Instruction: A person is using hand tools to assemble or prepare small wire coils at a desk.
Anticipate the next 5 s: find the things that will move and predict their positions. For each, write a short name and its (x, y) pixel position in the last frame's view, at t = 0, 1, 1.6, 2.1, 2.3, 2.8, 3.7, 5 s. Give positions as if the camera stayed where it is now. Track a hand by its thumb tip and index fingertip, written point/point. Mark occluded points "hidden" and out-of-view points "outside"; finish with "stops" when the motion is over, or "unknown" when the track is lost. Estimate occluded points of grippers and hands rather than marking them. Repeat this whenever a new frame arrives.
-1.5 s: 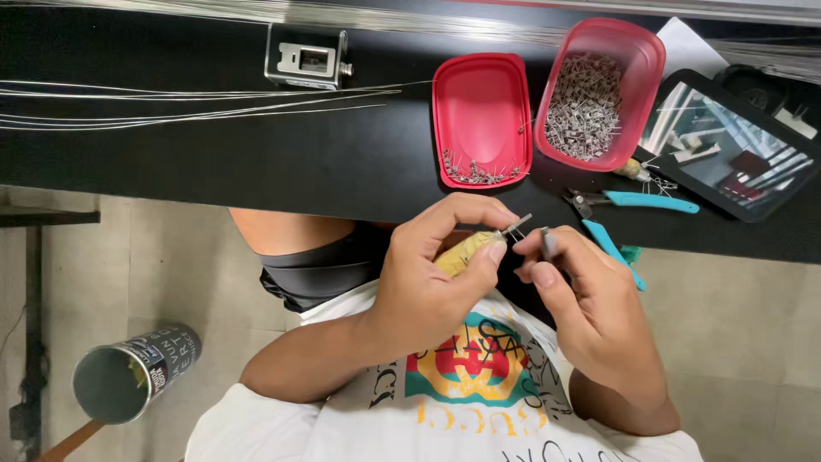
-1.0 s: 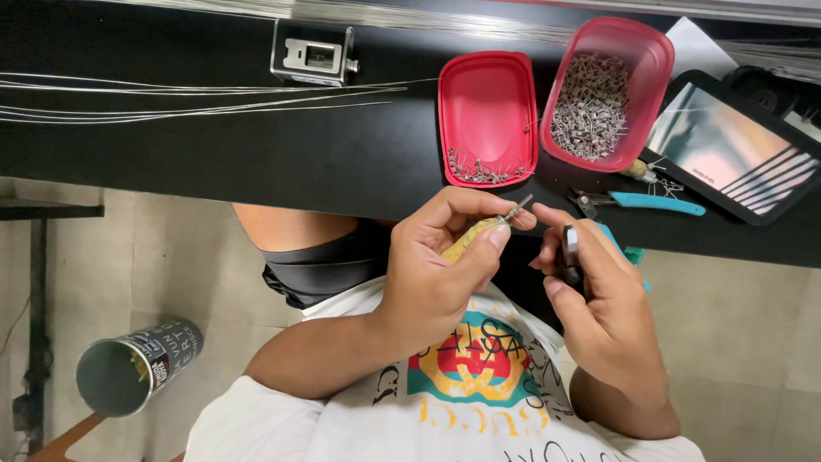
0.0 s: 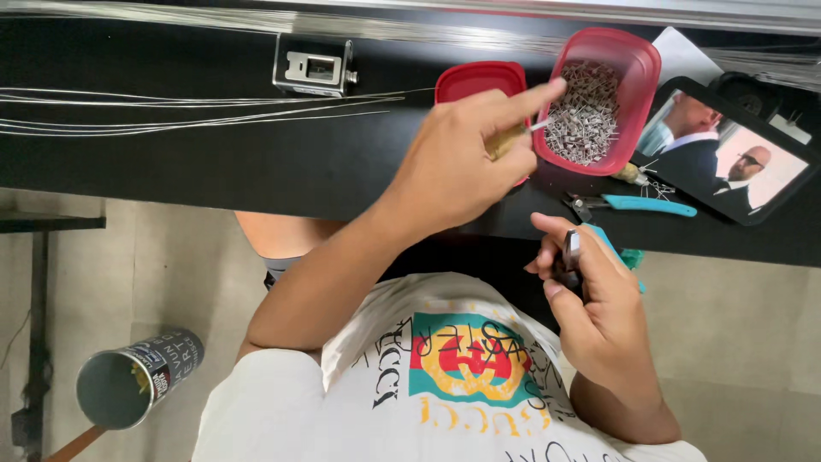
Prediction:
yellow-handled mandrel tool: (511, 139) (462, 170) (468, 170) (458, 144) (445, 135) (430, 132) (487, 239) (489, 263)
black-handled pliers: (571, 262) (564, 266) (559, 264) (559, 262) (558, 261) (554, 253) (571, 245) (599, 262)
small wire coil: hidden hidden hidden hidden hidden hidden (524, 226) (542, 240)
left hand: (516, 150)/(564, 97) (462, 179)/(439, 177) (467, 173)/(448, 180) (477, 153)/(475, 141) (485, 137)/(481, 131) (474, 128)/(468, 150) (547, 253)/(536, 252) (514, 259)/(537, 234)
right hand: (558, 280)/(537, 225) (553, 285)/(526, 234) (549, 284)/(522, 233) (546, 282)/(520, 233) (547, 278)/(519, 232) (540, 268)/(517, 225) (546, 251)/(545, 240) (551, 252)/(567, 242)

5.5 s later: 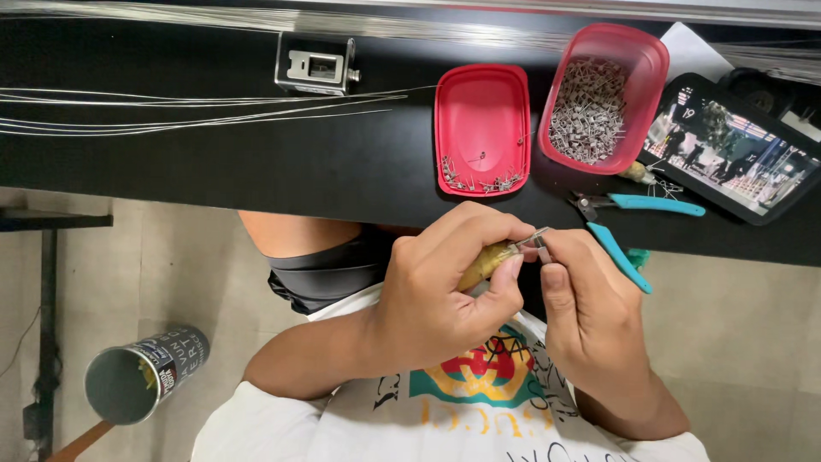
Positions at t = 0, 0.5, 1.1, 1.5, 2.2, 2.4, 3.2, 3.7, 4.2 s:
yellow-handled mandrel tool: (490, 262) (498, 253) (476, 264) (483, 265) (481, 245) (476, 170) (481, 224) (469, 255) (475, 281)
black-handled pliers: (546, 259) (540, 256) (524, 262) (525, 261) (543, 250) (559, 263) (608, 269) (620, 272) (601, 269)
small wire coil: (532, 240) (524, 239) (515, 248) (519, 251) (523, 230) hidden hidden hidden hidden
small wire coil: hidden hidden hidden hidden hidden hidden (537, 239) (567, 267) (539, 263)
left hand: (503, 255)/(520, 235) (500, 245)/(519, 234) (496, 261)/(513, 244) (497, 265)/(512, 245) (499, 243)/(514, 222) (495, 174)/(508, 161) (524, 234)/(526, 224) (513, 263)/(522, 226) (503, 281)/(524, 260)
right hand: (554, 267)/(533, 244) (542, 265)/(518, 254) (532, 273)/(521, 276) (532, 271)/(517, 276) (552, 268)/(528, 260) (563, 276)/(545, 274) (556, 258)/(556, 245) (572, 276)/(573, 265) (545, 263)/(551, 259)

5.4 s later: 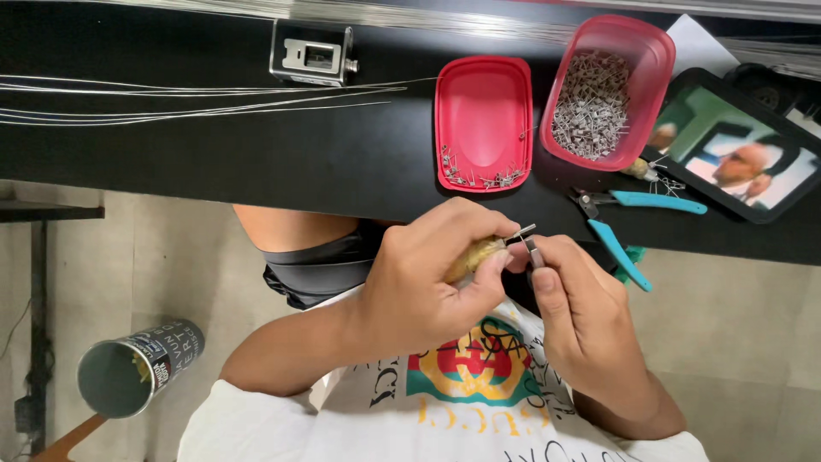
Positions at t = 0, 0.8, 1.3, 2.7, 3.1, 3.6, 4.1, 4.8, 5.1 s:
yellow-handled mandrel tool: (478, 254) (470, 264) (465, 262) (459, 223) (488, 161) (469, 147) (484, 230) (472, 250) (473, 250)
black-handled pliers: (536, 258) (510, 257) (513, 254) (545, 250) (544, 271) (562, 250) (593, 223) (565, 224) (542, 244)
small wire coil: (521, 235) (505, 248) (504, 243) (500, 210) hidden hidden hidden hidden hidden
small wire coil: hidden hidden hidden hidden hidden hidden (535, 206) (519, 234) (517, 228)
left hand: (493, 252)/(513, 230) (484, 260)/(499, 241) (490, 264)/(502, 241) (482, 218)/(501, 195) (499, 171)/(503, 156) (496, 147)/(492, 143) (529, 214)/(532, 211) (509, 246)/(527, 227) (494, 240)/(509, 222)
right hand: (538, 272)/(510, 262) (518, 270)/(503, 268) (528, 263)/(504, 266) (543, 266)/(529, 261) (536, 282)/(531, 281) (528, 258)/(529, 259) (545, 208)/(545, 202) (544, 236)/(550, 198) (540, 262)/(522, 229)

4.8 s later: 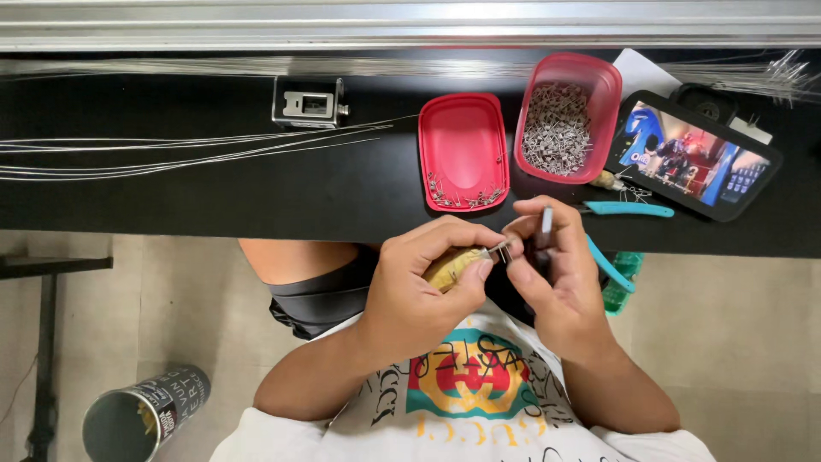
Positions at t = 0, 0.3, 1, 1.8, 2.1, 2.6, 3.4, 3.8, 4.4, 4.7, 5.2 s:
yellow-handled mandrel tool: (458, 267) (459, 266) (502, 249) (463, 268) (464, 270) (462, 268) (469, 281) (469, 285) (475, 294) (480, 304) (483, 312)
black-handled pliers: (544, 239) (523, 258) (516, 262) (507, 262) (505, 265) (509, 264) (566, 287) (566, 292) (569, 292) (574, 300) (581, 310)
small wire coil: (502, 250) (498, 245) (511, 249) (497, 249) (498, 255) (499, 253) (507, 277) (514, 282) (517, 284) (520, 298) (529, 308)
left hand: (490, 260)/(505, 243) (477, 257)/(488, 239) (479, 258)/(497, 248) (479, 262)/(492, 245) (480, 266)/(490, 249) (478, 268)/(491, 248) (487, 283)/(508, 268) (489, 286)/(509, 276) (495, 296)/(514, 286) (497, 309)/(518, 296) (499, 318)/(519, 297)
right hand: (525, 251)/(528, 217) (522, 274)/(505, 246) (524, 271)/(507, 270) (514, 271)/(501, 267) (515, 272)/(505, 273) (516, 273)/(497, 274) (499, 302)/(530, 257) (505, 305)/(523, 271) (517, 300)/(527, 276) (521, 308)/(533, 288) (528, 321)/(539, 297)

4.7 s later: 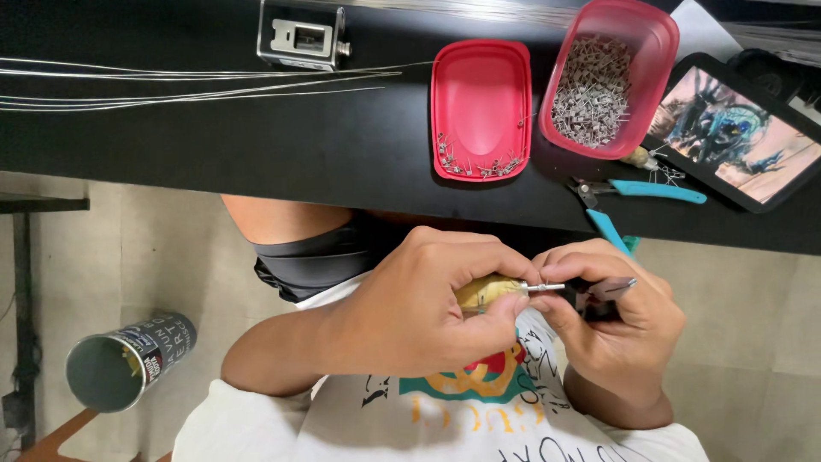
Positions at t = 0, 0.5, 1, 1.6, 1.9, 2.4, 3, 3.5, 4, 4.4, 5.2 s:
yellow-handled mandrel tool: (493, 291) (496, 301) (495, 297) (496, 294) (501, 275) (497, 136) (490, 156) (448, 174) (468, 242) (491, 265) (484, 255)
black-handled pliers: (597, 293) (602, 304) (599, 299) (593, 300) (608, 278) (633, 260) (611, 263) (597, 260) (588, 273) (602, 242) (560, 248)
small wire coil: (538, 286) (546, 298) (544, 293) (535, 291) (544, 270) hidden hidden hidden hidden hidden hidden
small wire coil: hidden hidden hidden hidden hidden hidden hidden hidden (542, 221) (558, 243) (536, 231)
left hand: (512, 299)/(537, 285) (515, 309)/(539, 287) (515, 304)/(538, 284) (512, 301)/(538, 280) (519, 285)/(539, 265) (507, 152)/(517, 120) (474, 172)/(464, 170) (496, 183)/(496, 179) (518, 247)/(534, 227) (530, 264)/(554, 241) (504, 250)/(529, 224)
right hand: (535, 296)/(549, 274) (541, 311)/(555, 285) (537, 306)/(551, 283) (540, 293)/(540, 284) (560, 293)/(555, 261) (588, 263)/(603, 238) (564, 268)/(573, 240) (578, 243)/(552, 225) (536, 233)/(548, 231) (573, 246)/(568, 235) (549, 263)/(540, 218)

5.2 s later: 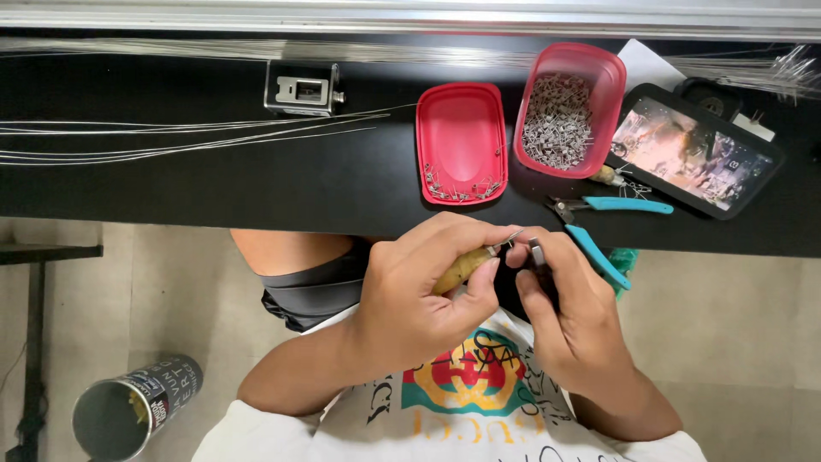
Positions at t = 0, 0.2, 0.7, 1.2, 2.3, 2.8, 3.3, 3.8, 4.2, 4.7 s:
yellow-handled mandrel tool: (466, 267) (466, 269) (488, 261) (469, 268) (467, 274) (468, 266) (460, 259) (491, 274) (502, 285) (497, 149)
black-handled pliers: (539, 259) (527, 256) (514, 258) (514, 259) (515, 266) (516, 263) (540, 257) (612, 273) (615, 272) (632, 279)
small wire coil: (509, 243) (513, 242) (508, 245) (504, 242) (506, 254) (506, 245) (500, 237) (515, 263) (529, 270) hidden
left hand: (483, 261)/(502, 236) (482, 265)/(507, 236) (480, 258)/(499, 242) (482, 260)/(494, 238) (488, 269)/(498, 249) (488, 265)/(495, 241) (484, 252)/(494, 234) (497, 267)/(516, 262) (503, 281)/(526, 274) (500, 160)/(536, 92)
right hand: (530, 274)/(518, 234) (526, 274)/(513, 242) (521, 272)/(504, 250) (522, 271)/(501, 252) (522, 278)/(503, 276) (523, 271)/(506, 270) (540, 268)/(522, 269) (569, 259)/(578, 262) (572, 261)/(582, 261) (592, 265)/(603, 266)

